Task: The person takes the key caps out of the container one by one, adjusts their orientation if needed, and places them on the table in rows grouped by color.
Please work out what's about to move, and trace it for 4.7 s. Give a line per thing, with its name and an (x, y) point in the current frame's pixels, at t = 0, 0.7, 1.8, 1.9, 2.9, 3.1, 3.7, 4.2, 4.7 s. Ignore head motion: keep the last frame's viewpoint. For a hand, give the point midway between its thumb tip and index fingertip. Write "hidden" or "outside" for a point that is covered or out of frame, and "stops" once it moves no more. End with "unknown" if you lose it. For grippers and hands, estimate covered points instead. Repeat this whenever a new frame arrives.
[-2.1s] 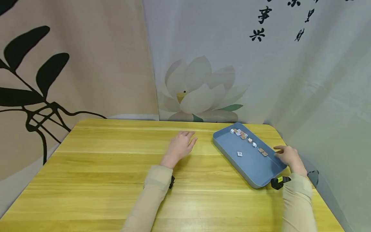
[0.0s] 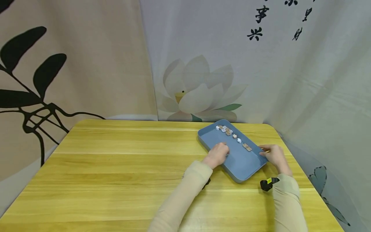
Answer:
blue plastic tray: (234, 151) (234, 152) (229, 156) (229, 156) (227, 158) stops
white keycap: hidden (212, 145) (180, 145) (179, 145) (172, 148) stops
white keycap: (217, 128) (217, 128) (217, 128) (217, 128) (217, 128) (217, 128) (217, 128) (211, 136) (205, 143)
left hand: (222, 154) (211, 145) (179, 146) (178, 146) (170, 149) (170, 146) (202, 137) (202, 141) (201, 142)
right hand: (256, 150) (255, 148) (251, 147) (251, 147) (248, 147) stops

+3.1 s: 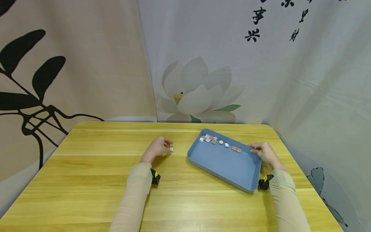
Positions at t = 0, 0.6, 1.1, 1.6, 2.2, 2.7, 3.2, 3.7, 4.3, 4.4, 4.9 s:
white keycap: (202, 140) (202, 140) (203, 142) (204, 145) (202, 141) (197, 143) (189, 144) (169, 146) (165, 148) stops
left hand: (169, 147) (201, 137) (201, 142) (200, 143) (200, 142) (196, 143) (187, 146) (169, 146) (163, 149) (163, 149) (164, 145)

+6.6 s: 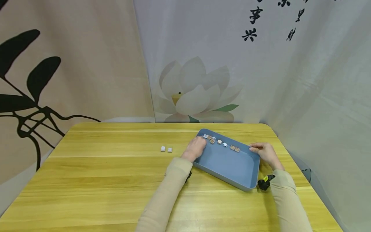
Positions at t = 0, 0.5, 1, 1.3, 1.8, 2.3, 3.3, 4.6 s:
white keycap: (207, 144) (207, 145) (204, 145) (203, 145) (200, 147) (191, 146) (157, 148) (155, 148)
left hand: (199, 146) (205, 145) (202, 146) (200, 147) (198, 147) (190, 146) (154, 148) (184, 136)

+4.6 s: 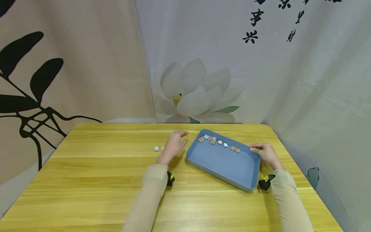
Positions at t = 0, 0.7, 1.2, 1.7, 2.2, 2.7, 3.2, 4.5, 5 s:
white keycap: (225, 145) (225, 145) (223, 149) (221, 152) (219, 151) (215, 149) (208, 148) (158, 141) (152, 148)
left hand: (185, 137) (223, 147) (224, 150) (219, 152) (219, 151) (214, 150) (208, 149) (157, 141) (150, 148)

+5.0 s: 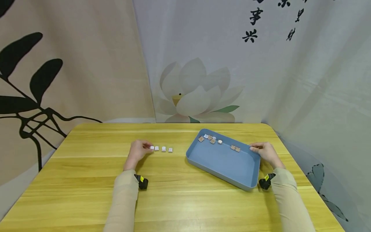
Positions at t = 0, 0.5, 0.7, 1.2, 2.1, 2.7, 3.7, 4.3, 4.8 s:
left hand: (150, 148) (148, 148) (147, 148) (149, 143) (150, 148) (146, 148) (148, 143) (202, 136) (214, 142)

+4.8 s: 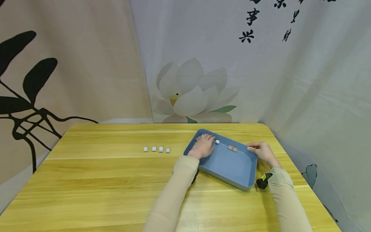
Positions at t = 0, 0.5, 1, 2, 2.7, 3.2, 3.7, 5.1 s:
white keycap: (210, 140) (209, 143) (208, 145) (204, 143) (177, 139) (152, 140) (138, 144) (138, 149)
left hand: (211, 142) (207, 144) (206, 144) (203, 143) (175, 139) (150, 140) (135, 144) (134, 148)

